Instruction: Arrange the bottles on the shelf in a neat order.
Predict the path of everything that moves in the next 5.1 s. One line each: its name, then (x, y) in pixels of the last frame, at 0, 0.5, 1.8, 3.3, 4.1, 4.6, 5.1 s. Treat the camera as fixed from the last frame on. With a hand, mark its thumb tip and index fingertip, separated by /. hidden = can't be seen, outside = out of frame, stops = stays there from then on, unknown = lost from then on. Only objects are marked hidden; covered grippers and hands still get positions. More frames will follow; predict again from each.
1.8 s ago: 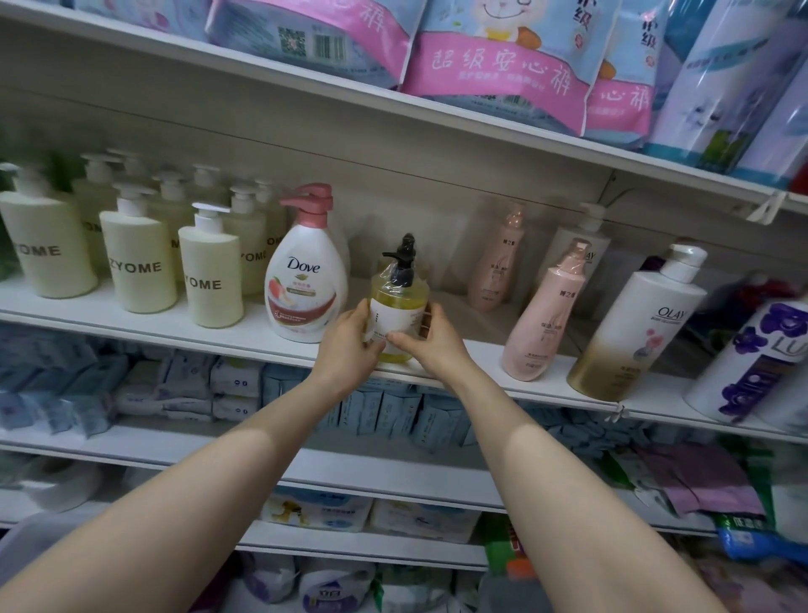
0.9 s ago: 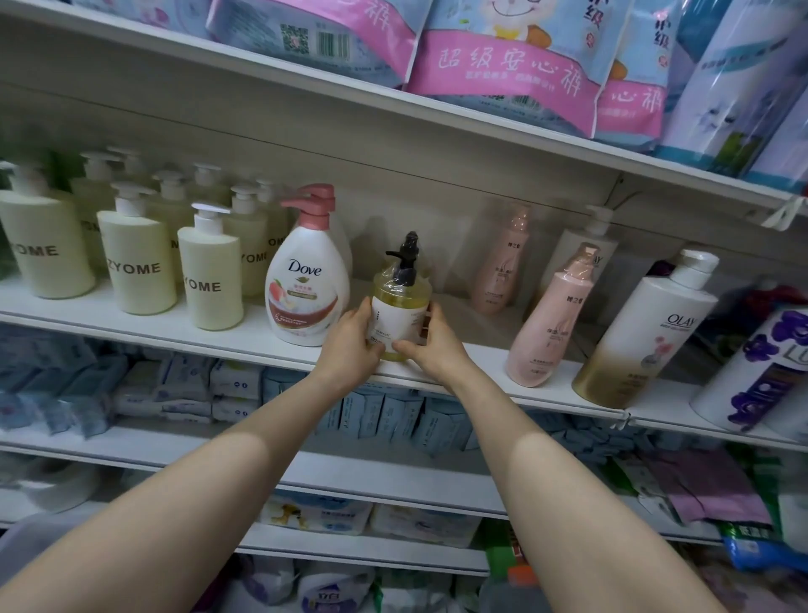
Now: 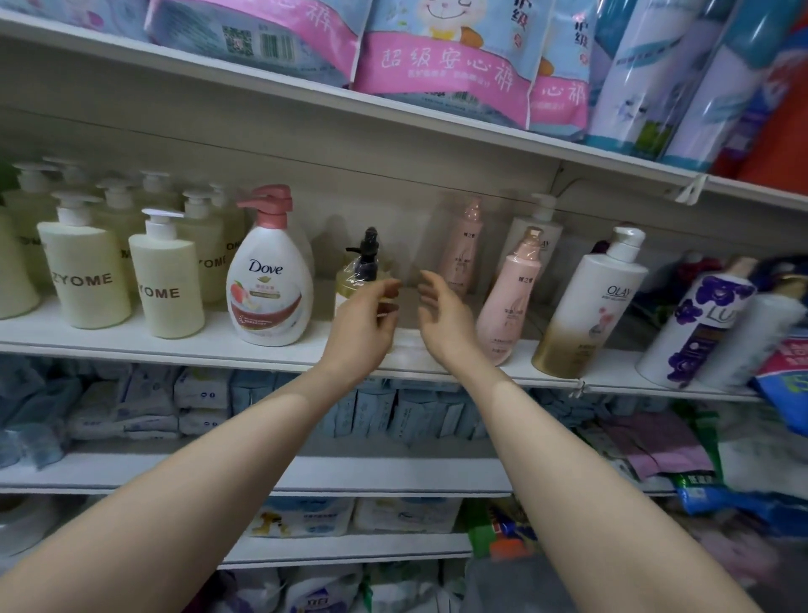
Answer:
slim pink pump bottle: (509, 301) (511, 300) (445, 287) (443, 294) stops
slim pink pump bottle: (461, 250) (461, 250) (461, 250) (463, 250) (430, 247) (430, 249) (426, 252)
left hand: (393, 311)/(398, 279) (496, 327)/(489, 285) (433, 326)/(427, 283) (458, 220)/(452, 223) (422, 236)/(426, 241) (426, 241)/(426, 243) (417, 245)/(423, 239)
right hand: (423, 310)/(422, 272) (512, 321)/(543, 288) (436, 326)/(455, 298) (466, 227)/(469, 218) (450, 248)/(445, 251) (448, 252)/(447, 230) (450, 248)/(444, 233)

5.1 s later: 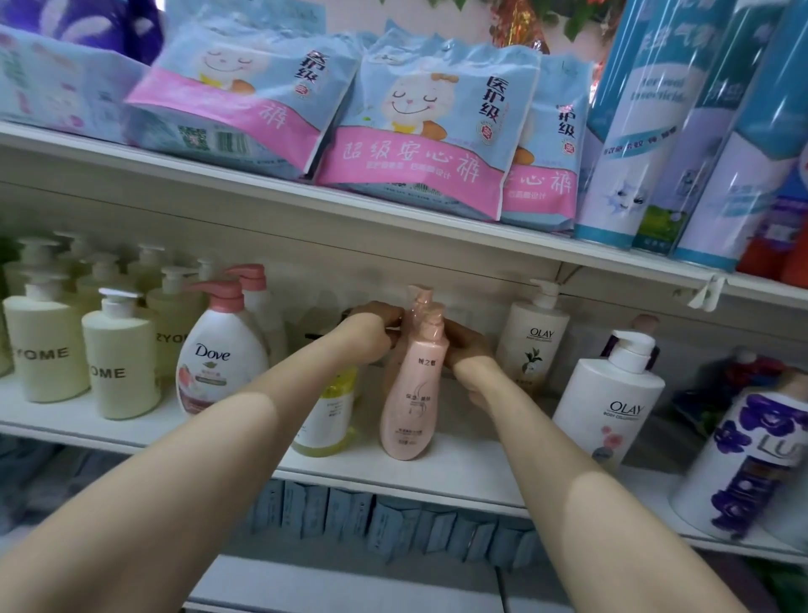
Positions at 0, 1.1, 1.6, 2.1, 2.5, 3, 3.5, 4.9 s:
slim pink pump bottle: (404, 339) (406, 335) (406, 335) (406, 335) (406, 335) (407, 328) (405, 327) (402, 314)
Olay pump bottle with pink flowers: (603, 412) (603, 412) (603, 412) (603, 412) (603, 412) (603, 412) (603, 412) (588, 421)
left hand: (391, 332)/(401, 324) (381, 450)/(386, 406) (382, 461)/(384, 407) (402, 459)/(396, 403) (390, 338)/(396, 337) (389, 306)/(422, 347) (393, 305)/(420, 343) (565, 475)/(541, 429)
right hand: (430, 335)/(426, 318) (405, 453)/(430, 417) (401, 451)/(429, 419) (392, 455)/(409, 412) (447, 363)/(438, 358) (437, 351)/(416, 361) (436, 343)/(415, 357) (581, 492)/(613, 440)

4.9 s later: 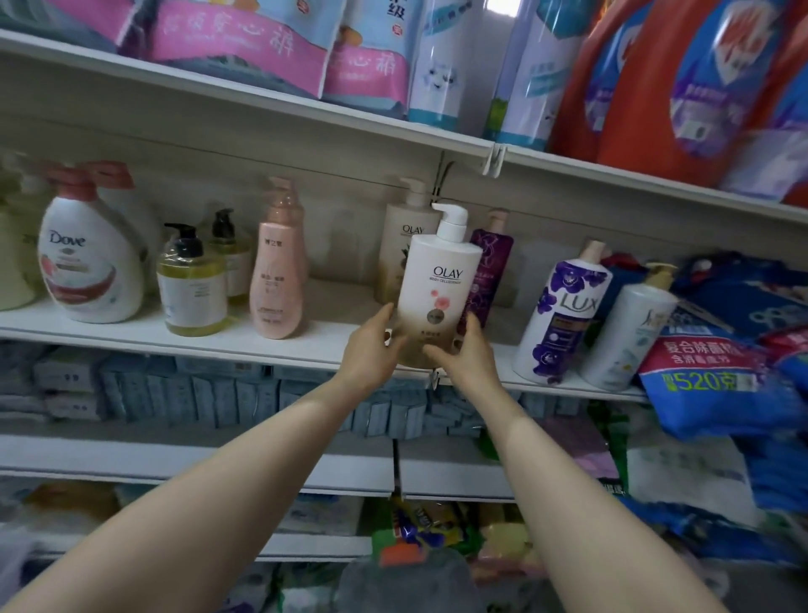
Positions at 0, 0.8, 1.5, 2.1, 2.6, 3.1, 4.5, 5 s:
Olay pump bottle with pink flowers: (433, 294) (381, 284) (369, 274) stops
Olay pump bottle with leaf design: (403, 243) (403, 243) (403, 243) (403, 243) (403, 243) (403, 243) (356, 238) (354, 237)
left hand: (404, 334)/(393, 303) (345, 335)/(346, 302) (336, 341)/(328, 298) (332, 347)/(330, 301) (339, 233)/(332, 219) (365, 163)/(366, 174) (348, 194)/(351, 208) (343, 209)/(352, 205)
right hand: (422, 349)/(457, 310) (363, 341)/(393, 310) (354, 329)/(380, 307) (360, 330)/(385, 306) (416, 260)/(417, 243) (421, 204)/(431, 191) (387, 221)/(388, 210) (388, 228)/(389, 221)

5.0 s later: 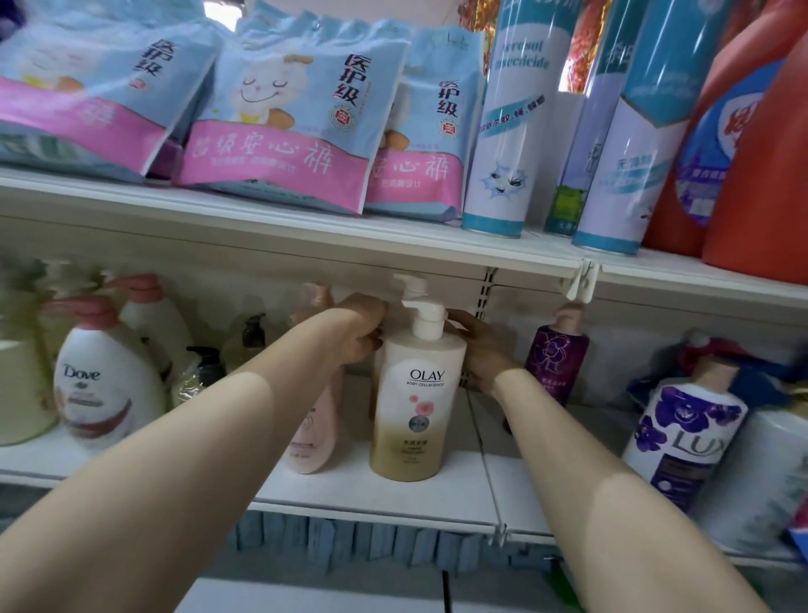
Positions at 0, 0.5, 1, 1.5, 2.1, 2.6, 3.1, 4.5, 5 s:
magenta Lux pump bottle: (552, 367) (552, 367) (552, 367) (552, 367) (552, 367) (544, 378) (526, 382) (523, 414) (524, 415)
left hand: (385, 315)/(396, 310) (370, 335)/(393, 351) (376, 461)/(376, 424) (378, 470)/(368, 428) (494, 484)/(500, 456) (507, 437)/(504, 424) (499, 433)/(501, 402) (491, 490)/(493, 428) (553, 522)/(539, 474)
right hand: (436, 331)/(437, 320) (462, 369)/(445, 373) (415, 461)/(437, 422) (415, 463)/(438, 422) (539, 463)/(557, 428) (534, 422)/(547, 408) (525, 430)/(533, 403) (521, 477)/(529, 430) (583, 530)/(571, 485)

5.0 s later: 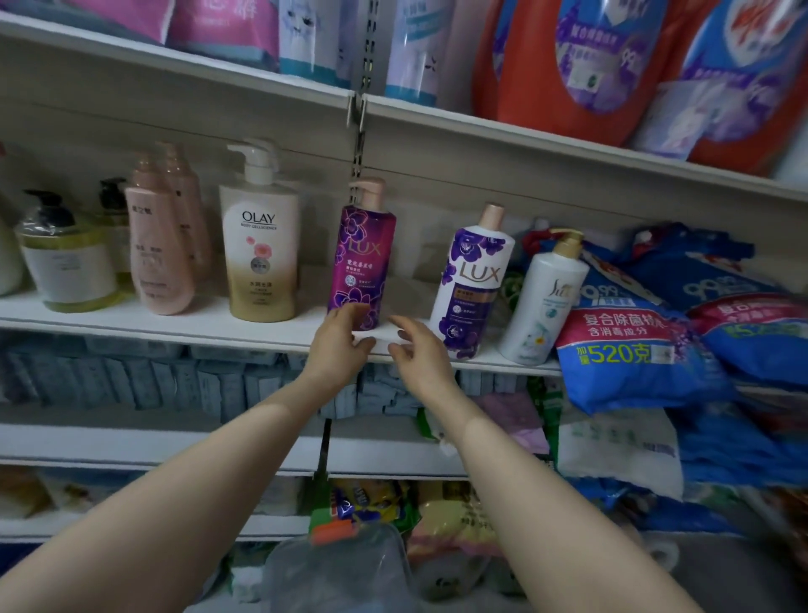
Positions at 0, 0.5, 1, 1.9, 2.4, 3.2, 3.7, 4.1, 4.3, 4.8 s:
white Lux bottle with purple flowers: (470, 288) (470, 288) (467, 286) (448, 270) stops
white bottle with gold pump: (544, 305) (544, 305) (544, 305) (544, 305) (544, 305) (544, 305) (542, 300) (520, 292) (513, 286) (509, 283)
left hand: (371, 338)/(366, 307) (430, 350)/(423, 310) (454, 341)/(445, 312) (440, 324)/(429, 302) (428, 331)/(424, 306) (496, 339)/(484, 308) (535, 355)/(518, 309) (512, 340)/(498, 300) (501, 332)/(488, 305) (495, 331)/(483, 308)
right hand: (394, 343)/(391, 314) (462, 350)/(485, 323) (457, 345)/(476, 316) (442, 327)/(457, 299) (440, 332)/(453, 306) (522, 337)/(527, 317) (537, 339)/(558, 312) (515, 326)/(536, 301) (506, 320)/(529, 296) (504, 316)/(525, 294)

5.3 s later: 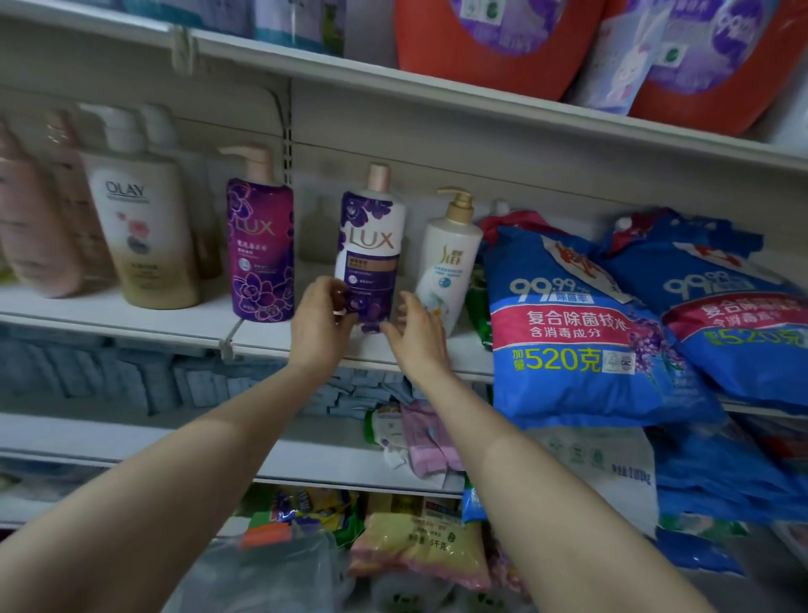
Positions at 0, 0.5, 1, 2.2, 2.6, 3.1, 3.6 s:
left hand: (358, 315)/(347, 292) (337, 313)/(332, 291) (327, 321)/(331, 300) (220, 298)/(221, 280) (149, 299)/(124, 274) (93, 295)/(79, 271) (49, 284)/(15, 253)
right hand: (382, 321)/(392, 301) (357, 321)/(379, 302) (359, 322)/(378, 295) (258, 296)/(269, 284) (167, 304)/(194, 275) (141, 291)/(144, 279) (65, 290)/(85, 263)

